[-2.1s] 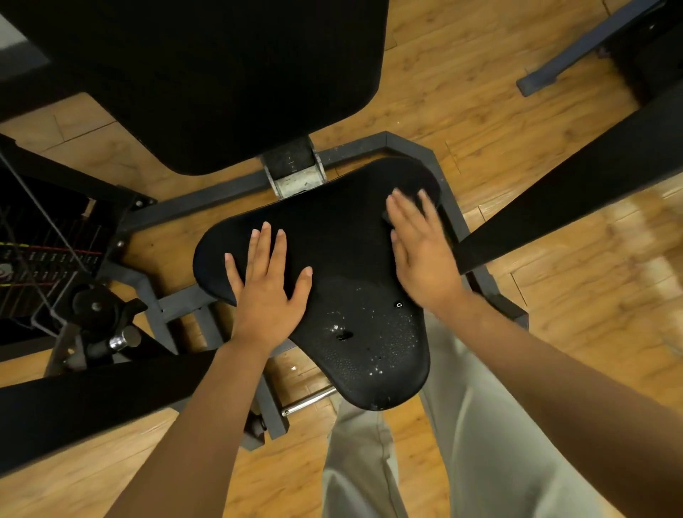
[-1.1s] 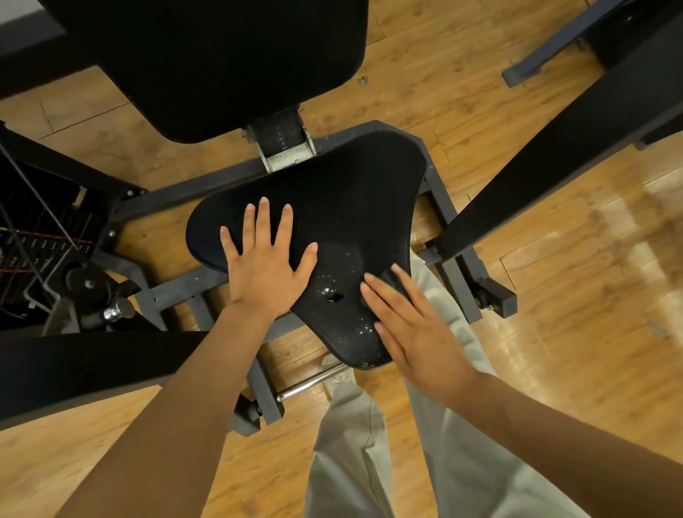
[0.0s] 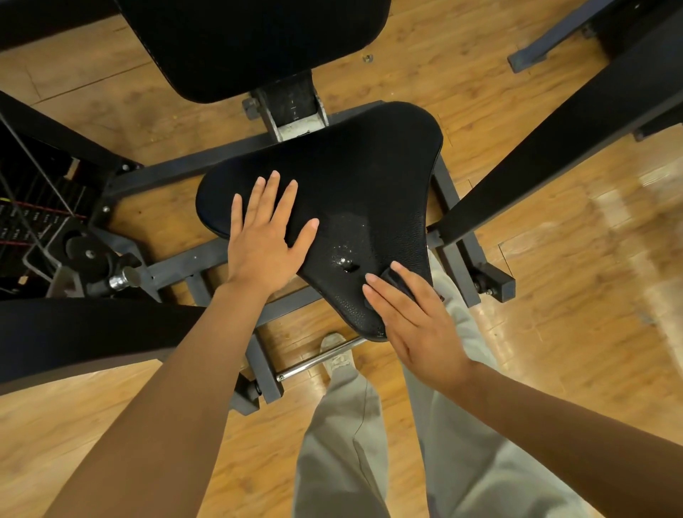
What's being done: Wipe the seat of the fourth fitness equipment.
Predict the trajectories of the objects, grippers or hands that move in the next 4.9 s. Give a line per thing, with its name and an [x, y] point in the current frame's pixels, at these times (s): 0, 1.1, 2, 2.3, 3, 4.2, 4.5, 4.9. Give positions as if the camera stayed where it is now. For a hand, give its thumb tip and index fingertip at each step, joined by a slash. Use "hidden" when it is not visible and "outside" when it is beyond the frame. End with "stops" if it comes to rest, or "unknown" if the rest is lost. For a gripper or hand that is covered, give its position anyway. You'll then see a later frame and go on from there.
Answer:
small gray cloth: [393, 282] [347, 274] [289, 215] [271, 197] [259, 214] [275, 207] [264, 212] [251, 218]
left hand: [310, 217]/[288, 178] [295, 216]/[283, 180] [243, 219]/[234, 185] [232, 225]/[220, 191] [229, 230]/[210, 196] [225, 231]/[204, 197] [219, 233]/[205, 197] [218, 238]/[207, 199]
right hand: [387, 306]/[369, 279] [347, 278]/[329, 252] [308, 262]/[284, 233] [265, 208]/[250, 179] [264, 217]/[242, 203] [274, 231]/[251, 211] [307, 274]/[269, 254] [268, 246]/[227, 211]

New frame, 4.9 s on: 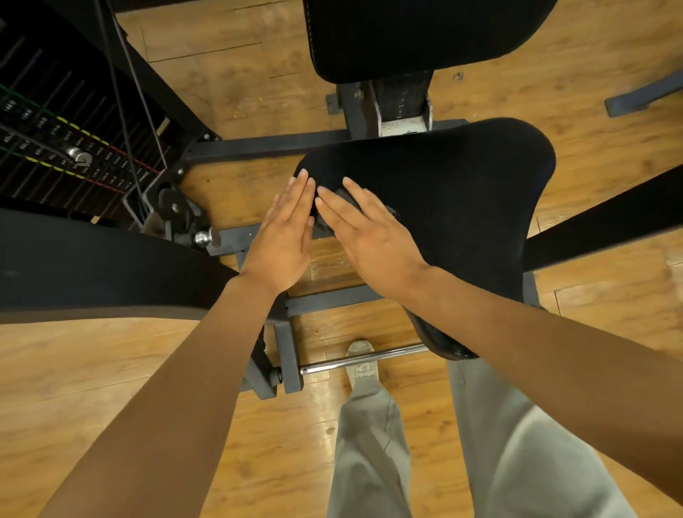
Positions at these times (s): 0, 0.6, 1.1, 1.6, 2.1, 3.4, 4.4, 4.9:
small gray cloth: [344, 205] [379, 256] [400, 279] [351, 261] [344, 226] [345, 231] [389, 291] [391, 245]
left hand: [307, 217]/[306, 177] [328, 221]/[318, 190] [334, 264]/[328, 227] [291, 263]/[287, 221] [302, 218]/[305, 184] [309, 210]/[305, 179] [328, 228]/[306, 185] [338, 238]/[335, 197]
right hand: [351, 236]/[325, 193] [377, 265]/[363, 245] [400, 288]/[394, 258] [349, 263]/[352, 237] [332, 226]/[333, 206] [316, 232]/[307, 200] [398, 309]/[380, 273] [374, 251]/[360, 226]

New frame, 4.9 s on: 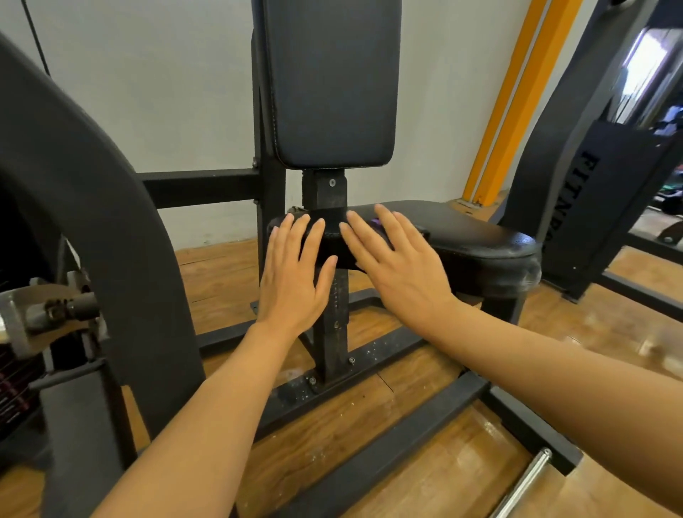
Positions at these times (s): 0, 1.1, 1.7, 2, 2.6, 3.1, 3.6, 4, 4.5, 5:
small gray cloth: [384, 233] [494, 286] [487, 286] [488, 290] [533, 285] [538, 279] [538, 273] [535, 260] [541, 274] [531, 264]
left hand: [331, 255]/[316, 220] [384, 256]/[379, 222] [413, 260]/[400, 223] [448, 273]/[441, 229] [467, 275]/[450, 231] [484, 276]/[449, 236] [507, 269]/[481, 232] [498, 269]/[485, 234] [512, 262]/[485, 235] [526, 260]/[493, 230]
right hand: [369, 265]/[351, 218] [479, 289]/[481, 259] [469, 284]/[476, 257] [470, 280]/[477, 244] [513, 290]/[537, 256] [517, 281]/[545, 254] [526, 273]/[529, 238] [519, 260]/[522, 221] [517, 283]/[548, 250] [521, 274]/[534, 242]

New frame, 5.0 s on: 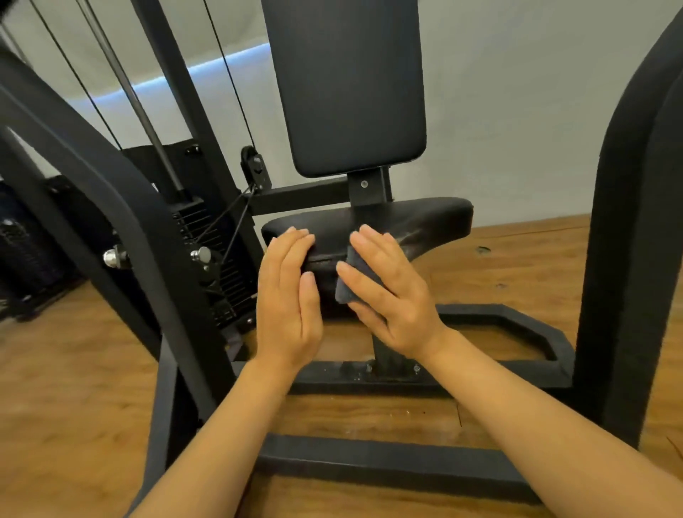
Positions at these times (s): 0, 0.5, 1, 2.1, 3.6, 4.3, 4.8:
small gray cloth: [354, 274] [391, 246] [373, 262] [452, 210] [398, 220] [363, 234] [265, 254]
left hand: [308, 266]/[308, 232] [329, 274]/[319, 233] [344, 273]/[329, 232] [381, 261]/[370, 235] [383, 271]/[369, 233] [341, 262]/[321, 239] [205, 292]/[203, 276]
right hand: [347, 285]/[336, 248] [389, 250]/[385, 213] [371, 269]/[358, 240] [444, 220]/[442, 194] [386, 241]/[375, 216] [351, 238]/[334, 219] [240, 261]/[242, 254]

